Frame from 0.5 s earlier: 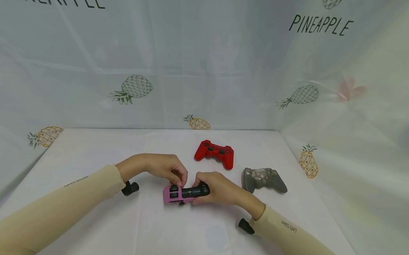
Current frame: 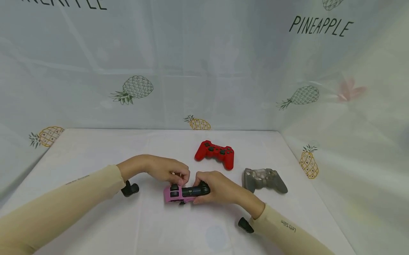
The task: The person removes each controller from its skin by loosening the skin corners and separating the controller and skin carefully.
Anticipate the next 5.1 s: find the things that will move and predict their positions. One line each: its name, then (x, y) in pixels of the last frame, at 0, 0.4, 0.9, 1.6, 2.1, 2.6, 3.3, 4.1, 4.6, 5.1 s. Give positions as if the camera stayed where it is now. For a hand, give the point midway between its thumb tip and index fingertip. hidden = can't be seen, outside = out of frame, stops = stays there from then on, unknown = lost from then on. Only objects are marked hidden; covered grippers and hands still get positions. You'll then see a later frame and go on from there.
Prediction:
black game controller: (190, 191) (190, 192) (189, 192) (189, 193) (189, 192) (190, 189) (189, 187) (189, 185) (190, 182) (190, 180)
pink silicone controller skin: (180, 198) (180, 198) (179, 198) (179, 199) (180, 198) (180, 194) (180, 192) (180, 192) (182, 189) (185, 187)
left hand: (180, 188) (178, 186) (175, 187) (181, 188) (178, 187) (173, 182) (165, 184) (170, 178) (178, 183) (178, 182)
right hand: (195, 200) (195, 200) (196, 200) (196, 200) (196, 201) (196, 197) (195, 195) (195, 194) (195, 191) (195, 188)

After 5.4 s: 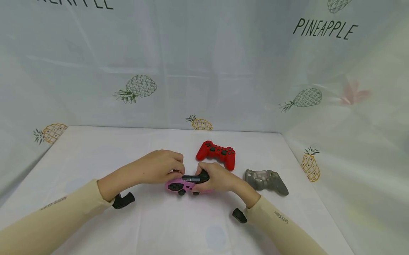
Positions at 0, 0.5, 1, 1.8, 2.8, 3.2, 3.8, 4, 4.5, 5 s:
left hand: (179, 180) (178, 178) (179, 179) (179, 180) (179, 180) (180, 181) (178, 180) (177, 181) (175, 178) (168, 184)

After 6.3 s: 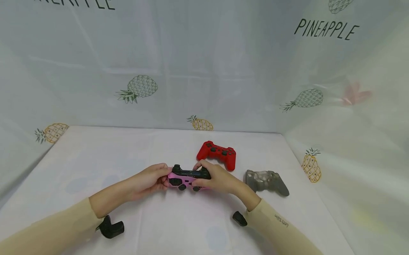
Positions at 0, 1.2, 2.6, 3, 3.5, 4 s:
left hand: (168, 176) (160, 186) (179, 169) stops
right hand: (194, 181) (196, 178) (202, 179) stops

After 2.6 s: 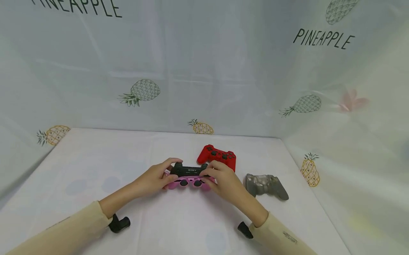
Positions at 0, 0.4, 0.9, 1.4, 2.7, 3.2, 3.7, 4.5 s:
pink silicone controller skin: (189, 181) (188, 180) (189, 180) (189, 180) (188, 180) (179, 180) (177, 181) (180, 183)
right hand: (203, 181) (199, 182) (200, 181) (201, 183) (192, 184) (188, 182) (187, 182) (186, 190)

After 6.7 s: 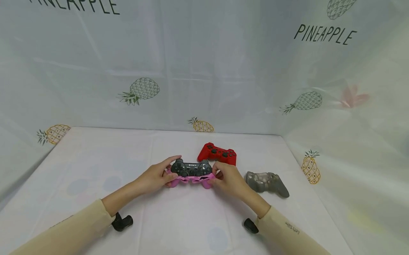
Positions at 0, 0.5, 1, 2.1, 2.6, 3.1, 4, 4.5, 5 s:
black game controller: (191, 169) (191, 169) (191, 167) (184, 163) (183, 169) (182, 175) stops
pink silicone controller skin: (191, 179) (190, 179) (190, 177) (184, 171) (183, 175) (182, 181) stops
left hand: (179, 168) (173, 174) (174, 176) (165, 180) (162, 188) (162, 191) stops
right hand: (212, 181) (212, 183) (210, 178) (204, 180) (202, 186) (201, 192) (202, 194) (200, 190) (200, 192)

